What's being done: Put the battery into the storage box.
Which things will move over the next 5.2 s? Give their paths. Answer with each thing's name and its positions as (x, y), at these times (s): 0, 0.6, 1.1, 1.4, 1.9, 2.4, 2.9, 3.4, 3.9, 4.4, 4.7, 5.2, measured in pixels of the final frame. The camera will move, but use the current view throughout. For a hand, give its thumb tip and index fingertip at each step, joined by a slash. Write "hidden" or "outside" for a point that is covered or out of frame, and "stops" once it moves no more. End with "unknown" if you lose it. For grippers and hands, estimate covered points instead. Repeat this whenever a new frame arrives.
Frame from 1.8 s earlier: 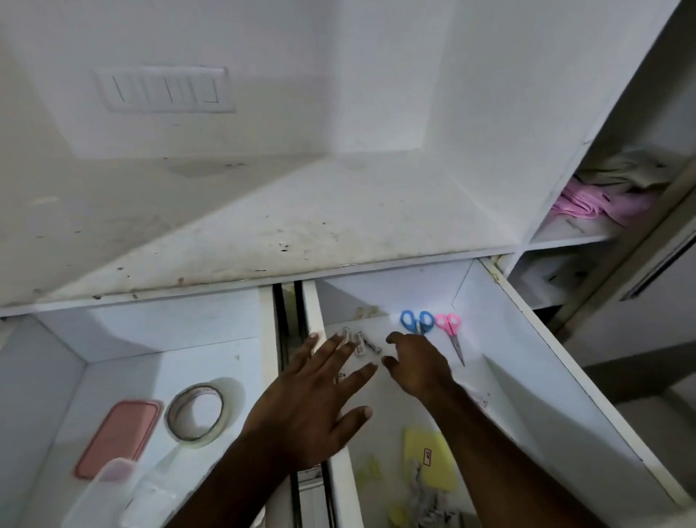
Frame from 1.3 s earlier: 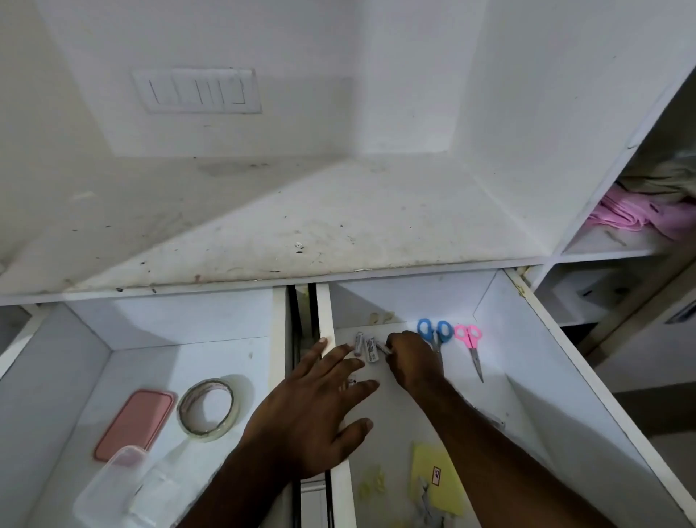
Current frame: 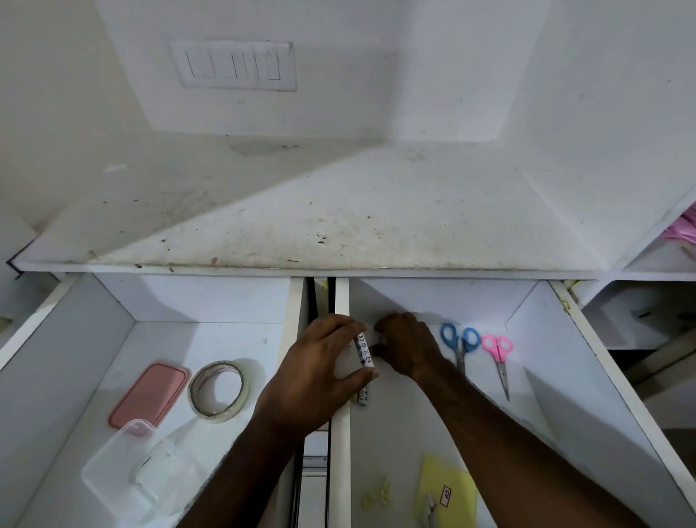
white cylindrical battery: (363, 351) (331, 335) (135, 421) (140, 507) stops
white cylindrical battery: hidden (371, 313) (217, 401) (178, 426) (172, 459) stops
flat white-labelled battery: (378, 352) (378, 352) (378, 352) (378, 352) (378, 352) (378, 352) (376, 349) (374, 344) (336, 380) (335, 392) (332, 391) (320, 369)
white cylindrical battery: (362, 396) (362, 396) (362, 396) (362, 396) (362, 396) (362, 396) (362, 396) (362, 396) (366, 386) (369, 378) (371, 373) (347, 341)
left hand: (378, 370)/(367, 324) (336, 368)/(330, 310) (119, 463)/(141, 415) (130, 459)/(139, 419) (116, 414)/(148, 393) (328, 422)/(340, 367) (358, 440)/(377, 396) (358, 434)/(357, 352) (346, 404)/(332, 358) (344, 415)/(335, 366) (342, 412)/(332, 362) (328, 402)/(316, 339)
right hand: (370, 348)/(376, 331) (373, 335)/(372, 298) (199, 433)/(178, 415) (146, 465)/(118, 431) (152, 439)/(144, 418) (374, 307)/(367, 305) (383, 369)/(386, 342) (376, 365)/(375, 330) (339, 372)/(336, 345) (355, 408)/(358, 380) (375, 387)/(367, 367) (356, 354)/(335, 314)

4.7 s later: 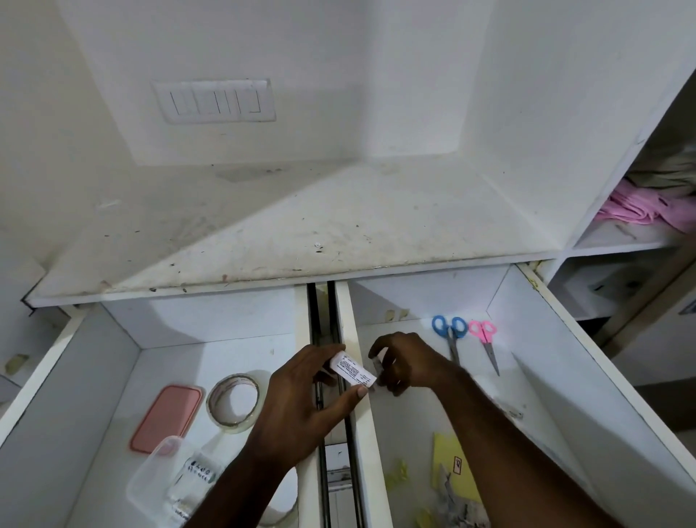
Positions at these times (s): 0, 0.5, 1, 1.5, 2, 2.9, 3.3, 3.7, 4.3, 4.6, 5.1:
flat white-labelled battery: (353, 371) (344, 352) (262, 374) (148, 475) (168, 480) (202, 489) stops
white cylindrical battery: (377, 365) (361, 326) (306, 349) (187, 452) (179, 485) hidden hidden (195, 503) (195, 503) (195, 503) hidden
flat white-labelled battery: hidden hidden hidden hidden hidden hidden hidden (395, 421) (384, 350) (365, 356) (222, 390)
left hand: (365, 386)/(349, 348) (354, 377)/(336, 327) (264, 404)/(264, 340) (132, 485)/(164, 428) (118, 438)/(151, 411) (393, 425)/(398, 373) (392, 424)/(396, 373) (394, 423)/(396, 371) (390, 411)/(382, 342) (378, 388)/(345, 308) (244, 412)/(241, 353)
right hand: (383, 376)/(373, 359) (370, 337)/(347, 306) (317, 368)/(297, 328) (205, 474)/(174, 438) (177, 484)/(151, 462) (409, 380)/(408, 364) (366, 403)/(367, 365) (388, 374)/(391, 373) (388, 359)/(384, 365) (372, 362)/(361, 369) (282, 427)/(274, 370)

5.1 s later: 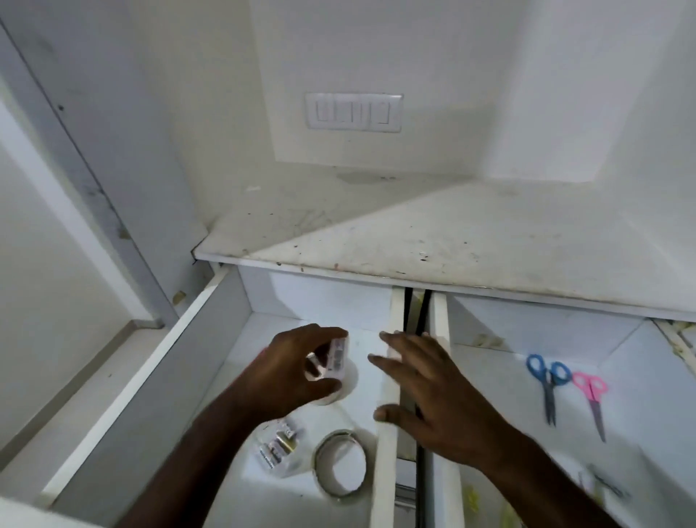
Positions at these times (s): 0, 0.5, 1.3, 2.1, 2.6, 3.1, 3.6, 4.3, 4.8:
flat white-labelled battery: (335, 358) (268, 401) hidden hidden hidden hidden hidden hidden hidden
copper-colored battery: (583, 512) (583, 512) (583, 512) (588, 522) (549, 452) (541, 450) (539, 450) (546, 407) (484, 376)
flat white-labelled battery: (598, 501) (598, 501) (598, 501) (598, 501) (598, 501) (598, 501) (586, 485) (603, 422) (541, 396)
left hand: (341, 385)/(347, 333) (277, 429)/(285, 375) (481, 466)/(497, 421) outside/(521, 516) (564, 496)/(570, 425) (550, 479)/(564, 425) (549, 478)/(566, 425) (555, 450)/(562, 386) (487, 415)/(505, 354)
right hand: (374, 409)/(371, 357) (362, 434)/(351, 402) (497, 364)/(489, 365) (570, 510)/(591, 523) (551, 452)/(526, 438) (586, 466)/(610, 471) (573, 496)/(591, 484) (591, 416)/(569, 383) (547, 400)/(534, 373)

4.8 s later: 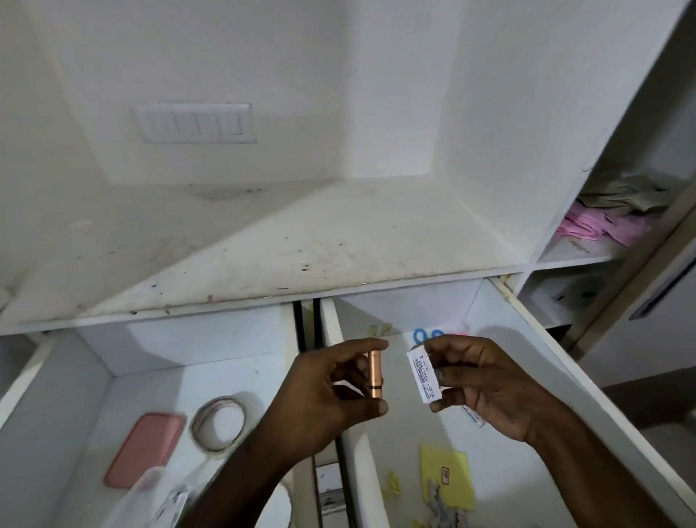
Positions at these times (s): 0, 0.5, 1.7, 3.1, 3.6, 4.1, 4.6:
copper-colored battery: (375, 375) (188, 466) hidden hidden (180, 496) stops
flat white-labelled battery: (424, 375) (243, 438) hidden hidden hidden hidden hidden
white cylindrical battery: (474, 416) (474, 416) (474, 416) (436, 405) (442, 458) (438, 458) (415, 389)
white cylindrical battery: outside outside outside outside outside (491, 466) (449, 384)
left hand: (385, 410)/(389, 346) (199, 509)/(203, 441) (235, 426)/(245, 385) (462, 443)/(441, 365) (465, 483)/(453, 431) (455, 483)/(451, 438) (418, 417)/(419, 363)
right hand: (429, 377)/(416, 355) (267, 430)/(250, 412) (243, 410)/(241, 410) (439, 411)/(419, 402) (472, 471)/(498, 481) (507, 504)/(517, 500) (452, 373)/(436, 365)

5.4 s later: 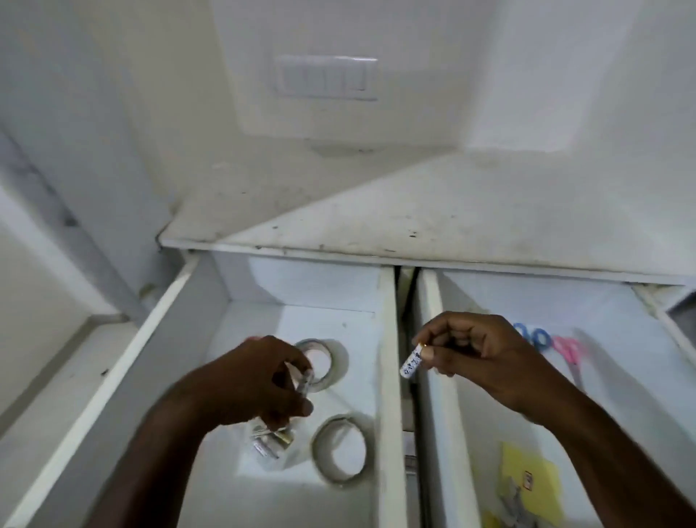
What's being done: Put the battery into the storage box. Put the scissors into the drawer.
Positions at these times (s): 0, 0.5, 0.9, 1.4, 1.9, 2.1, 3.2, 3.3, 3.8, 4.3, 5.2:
white cylindrical battery: (412, 361) (272, 411) hidden hidden hidden hidden hidden hidden hidden hidden hidden
blue-handled scissors: (533, 340) (533, 340) (533, 340) (533, 340) (533, 340) (518, 353) (504, 323) (505, 321) (507, 327) (484, 295) (304, 335)
pink-handled scissors: (570, 355) (570, 355) (570, 355) (570, 355) (570, 355) (570, 355) hidden hidden (556, 358) (533, 287) (366, 317)
left hand: (308, 412)/(310, 380) (257, 384)/(252, 387) (256, 362)/(271, 352) (479, 415)/(482, 368) (506, 445)/(501, 424) (502, 443)/(497, 428) (527, 362)/(512, 388) (523, 366)/(508, 390) (523, 370)/(507, 391) (504, 343)/(513, 369) (291, 344)/(286, 369)
right hand: (424, 353)/(418, 348) (291, 391)/(277, 388) (299, 374)/(280, 370) (507, 322)/(491, 316) (511, 379)/(523, 368) (524, 379)/(528, 371) (525, 331)/(525, 333) (546, 340)/(552, 344) (588, 388)/(587, 383) (536, 342)/(538, 347) (397, 352)/(393, 360)

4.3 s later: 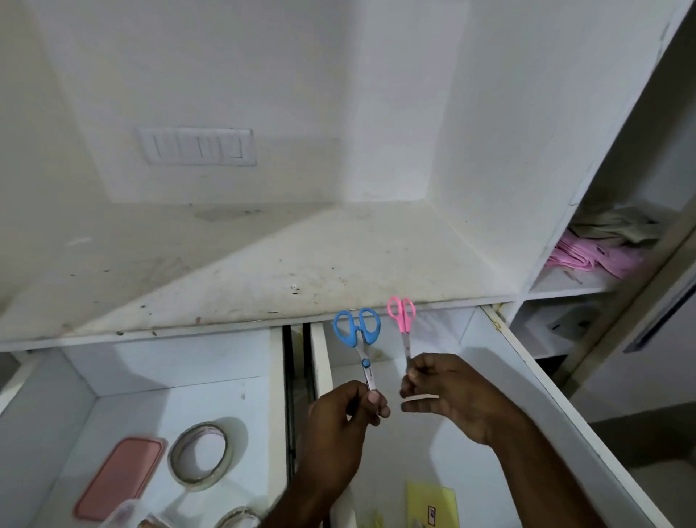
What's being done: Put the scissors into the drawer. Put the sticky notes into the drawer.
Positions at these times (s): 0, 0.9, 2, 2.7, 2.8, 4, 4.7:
blue-handled scissors: (360, 342) (182, 426) (147, 469) stops
pink-handled scissors: (403, 324) (250, 388) (213, 456) stops
yellow sticky note pad: (432, 507) (432, 507) (432, 507) (432, 507) (433, 521) (391, 429) (402, 404)
left hand: (375, 388)/(386, 412) (157, 444)/(150, 478) (303, 454)/(318, 424) (401, 497)/(411, 485) (402, 492)/(412, 479) (371, 403)/(399, 401) (379, 412)/(394, 396)
right hand: (407, 378)/(408, 383) (275, 424)/(272, 434) (341, 390)/(333, 394) outside/(431, 472) outside/(437, 482) (418, 353)/(405, 332) (405, 374)/(388, 390)

